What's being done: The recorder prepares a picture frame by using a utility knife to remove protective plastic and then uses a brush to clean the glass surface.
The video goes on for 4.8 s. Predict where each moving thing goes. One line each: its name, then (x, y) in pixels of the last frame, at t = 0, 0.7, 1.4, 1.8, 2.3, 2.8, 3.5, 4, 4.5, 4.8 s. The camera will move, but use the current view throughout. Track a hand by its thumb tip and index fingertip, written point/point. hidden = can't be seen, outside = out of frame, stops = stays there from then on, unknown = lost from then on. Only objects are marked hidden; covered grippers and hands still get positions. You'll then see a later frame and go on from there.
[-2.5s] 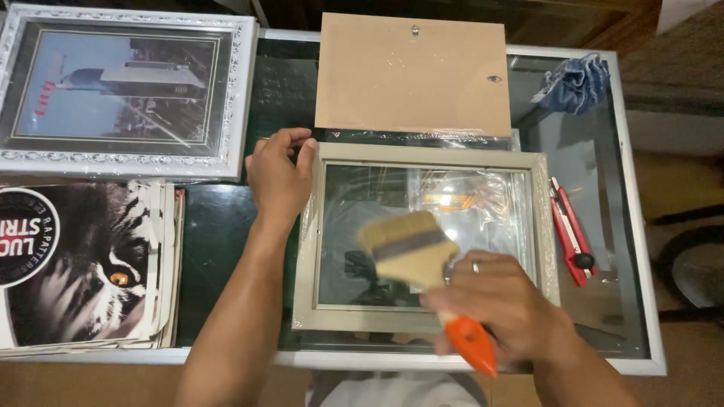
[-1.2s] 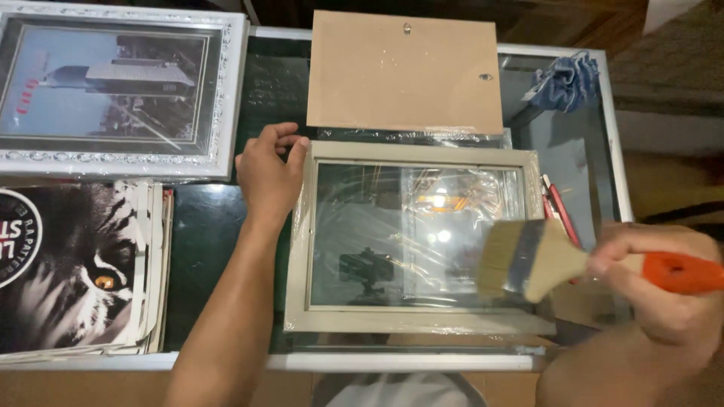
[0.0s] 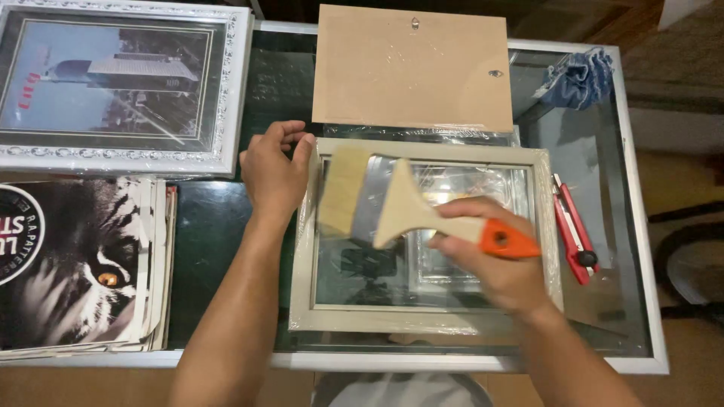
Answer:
wide paintbrush with orange-tipped wooden handle: (416, 213) (582, 178) (606, 186) (442, 199) (600, 186) (407, 226) (452, 180) (469, 315) (502, 239) (525, 288)
right hand: (442, 248)/(445, 217) (624, 189)/(631, 177) (653, 192)/(654, 176) (469, 231)/(473, 195) (641, 196)/(642, 180) (428, 258)/(429, 229) (449, 228)/(448, 203) (520, 325)/(509, 326) (489, 266)/(496, 262) (560, 290)/(550, 278)

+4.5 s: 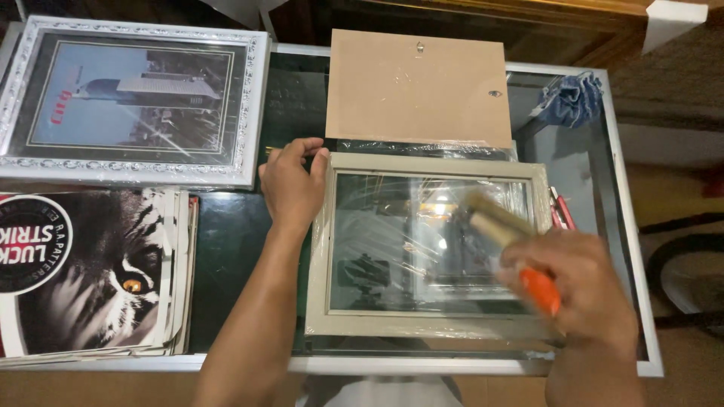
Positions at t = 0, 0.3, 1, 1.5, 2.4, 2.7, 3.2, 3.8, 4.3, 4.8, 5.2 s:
wide paintbrush with orange-tipped wooden handle: (511, 246) (535, 293) (535, 240) (598, 170) (421, 292) (438, 229) (440, 347) (620, 223) (407, 287) (633, 181) (465, 280)
left hand: (323, 155)/(318, 147) (323, 154)/(318, 147) (324, 153)/(321, 147) (324, 154)/(321, 147) (324, 154)/(319, 146) (323, 152)/(320, 145) (317, 150)/(314, 141) (321, 151)/(316, 142) (322, 151)/(317, 142) (324, 153)/(320, 143) (480, 298)/(491, 247)
right hand: (498, 272)/(505, 269) (570, 295)/(560, 284) (581, 250)/(571, 236) (613, 183)/(627, 181) (436, 340)/(431, 329) (483, 287)/(465, 258) (515, 367)/(483, 374) (670, 220)/(660, 236) (436, 313)/(420, 288) (659, 200)/(670, 188) (447, 310)/(473, 279)

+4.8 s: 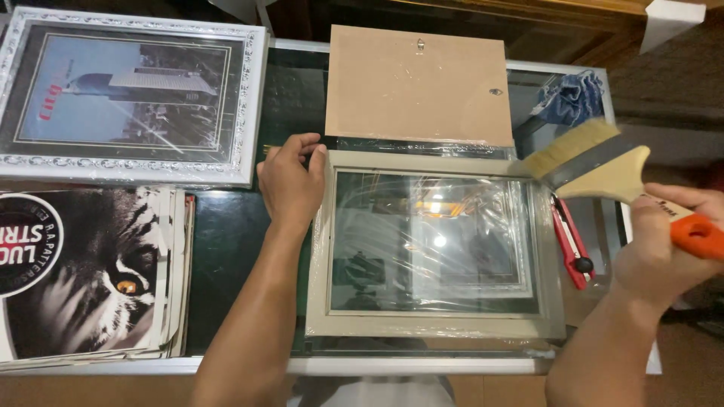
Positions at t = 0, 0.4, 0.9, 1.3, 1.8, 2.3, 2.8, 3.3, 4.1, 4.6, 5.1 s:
wide paintbrush with orange-tipped wooden handle: (624, 183) (462, 280) (443, 252) (274, 156) (409, 213) (410, 224) (253, 171) (389, 260) (304, 163) (465, 305) (273, 154)
left hand: (321, 152)/(317, 142) (477, 297)/(488, 247) (449, 253)/(448, 234) (291, 156)/(273, 137) (412, 220)/(412, 202) (409, 226)/(406, 211) (260, 172)/(253, 155) (384, 265)/(395, 251) (311, 159)/(299, 128) (462, 322)/(464, 299) (289, 143)/(261, 135)
right hand: (649, 201)/(660, 190) (444, 310)/(469, 279) (551, 179)/(546, 164) (523, 193)/(527, 178) (519, 195)/(522, 181) (522, 192)/(522, 182) (517, 198)/(519, 186) (520, 195)/(524, 184) (512, 201)/(514, 188) stops

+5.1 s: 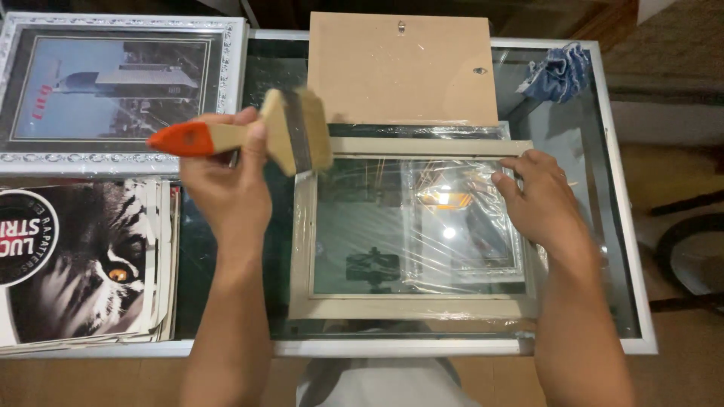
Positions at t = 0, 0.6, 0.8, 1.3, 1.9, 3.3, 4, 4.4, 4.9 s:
wide paintbrush with orange-tipped wooden handle: (249, 136) (362, 193) (260, 146) (395, 230) (455, 258) (268, 152) (260, 172) (335, 229) (277, 138)
left hand: (264, 124)/(235, 118) (361, 190)/(355, 172) (254, 142)/(240, 128) (390, 220)/(394, 208) (438, 244)/(436, 226) (264, 154)/(254, 143) (250, 162)/(235, 150) (324, 207)/(323, 181) (287, 163)/(264, 155)
right hand: (499, 178)/(502, 166) (513, 164)/(514, 157) (515, 164)/(513, 158) (521, 157)/(518, 154) (535, 147)/(533, 139) (509, 165)/(527, 148) (506, 168)/(523, 152) (503, 170)/(521, 153) (496, 172)/(514, 157)

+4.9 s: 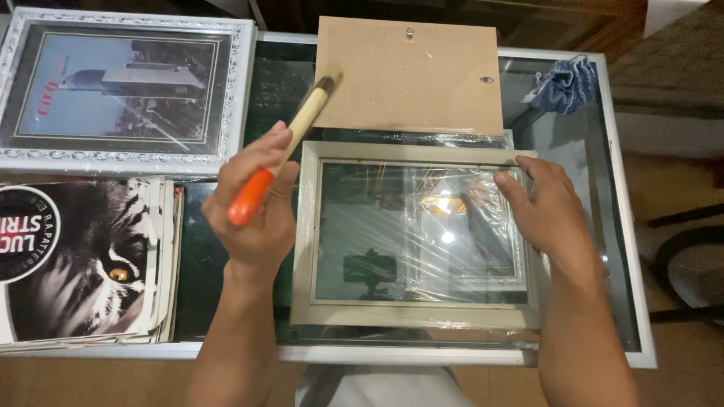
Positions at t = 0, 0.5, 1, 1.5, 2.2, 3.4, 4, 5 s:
wide paintbrush with orange-tipped wooden handle: (290, 138) (366, 311) (374, 208) (404, 243) (398, 283) (486, 273) (438, 351) (564, 244)
left hand: (299, 163)/(277, 155) (384, 308)/(379, 298) (375, 237)/(397, 214) (425, 250)/(414, 228) (323, 167)/(313, 139) (315, 153)/(309, 137) (315, 151)/(313, 142) (312, 151)/(312, 142)
right hand: (502, 179)/(520, 164) (505, 182)/(522, 166) (500, 182)/(520, 163) (434, 283)/(422, 226) (417, 298)/(409, 286) (488, 292)/(472, 288) (461, 376)/(447, 372) (575, 251)/(568, 209)

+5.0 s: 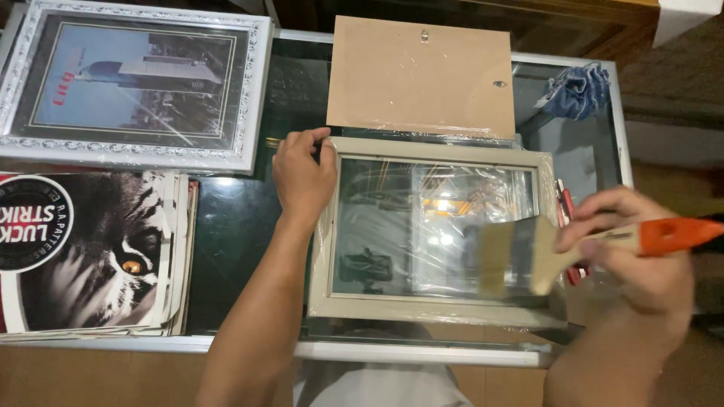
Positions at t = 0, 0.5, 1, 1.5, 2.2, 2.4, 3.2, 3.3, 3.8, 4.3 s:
wide paintbrush with orange-tipped wooden handle: (577, 249) (431, 253) (646, 191) (555, 197) (497, 205) (636, 183) (595, 194) (634, 185) (458, 265) (450, 212)
right hand: (587, 256)/(582, 214) (438, 275)/(437, 255) (695, 197)/(692, 189) (574, 205)/(577, 191) (517, 217)/(516, 194) (663, 190)/(661, 180) (629, 197)/(625, 183) (661, 186)/(664, 182) (480, 251)/(468, 244) (453, 255)/(441, 234)

